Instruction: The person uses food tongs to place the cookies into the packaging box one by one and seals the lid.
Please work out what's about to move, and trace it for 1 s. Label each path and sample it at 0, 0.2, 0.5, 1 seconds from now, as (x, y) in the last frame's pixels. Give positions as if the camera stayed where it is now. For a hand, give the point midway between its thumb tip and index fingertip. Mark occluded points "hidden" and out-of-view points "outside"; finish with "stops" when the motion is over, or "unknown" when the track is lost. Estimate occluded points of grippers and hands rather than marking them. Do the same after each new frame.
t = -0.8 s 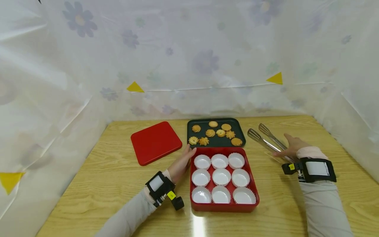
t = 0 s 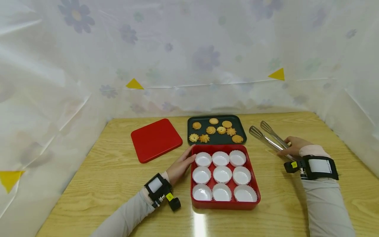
right hand: (285, 149) (285, 148) (283, 140) unknown

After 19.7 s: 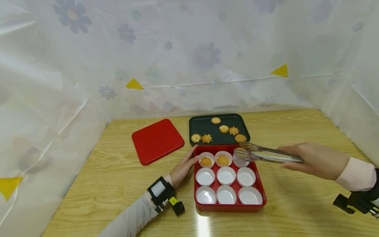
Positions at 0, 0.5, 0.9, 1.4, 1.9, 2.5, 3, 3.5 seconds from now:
metal food tongs: (268, 154) (265, 154) (260, 153) (257, 155) (256, 155) (256, 155) (258, 151) hidden
round golden cookie: (241, 152) (241, 156) (240, 156) (239, 157) (238, 158) (237, 159) stops
right hand: (280, 160) (278, 161) (274, 160) (270, 160) (269, 160) (269, 161) (270, 156) unknown

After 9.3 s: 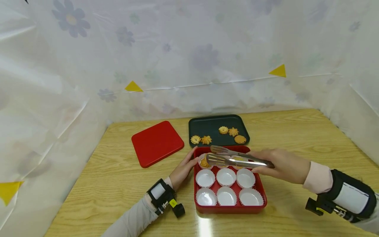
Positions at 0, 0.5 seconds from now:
metal food tongs: (240, 159) (234, 173)
pale round cookie: (210, 158) (204, 174)
right hand: (252, 166) (245, 178)

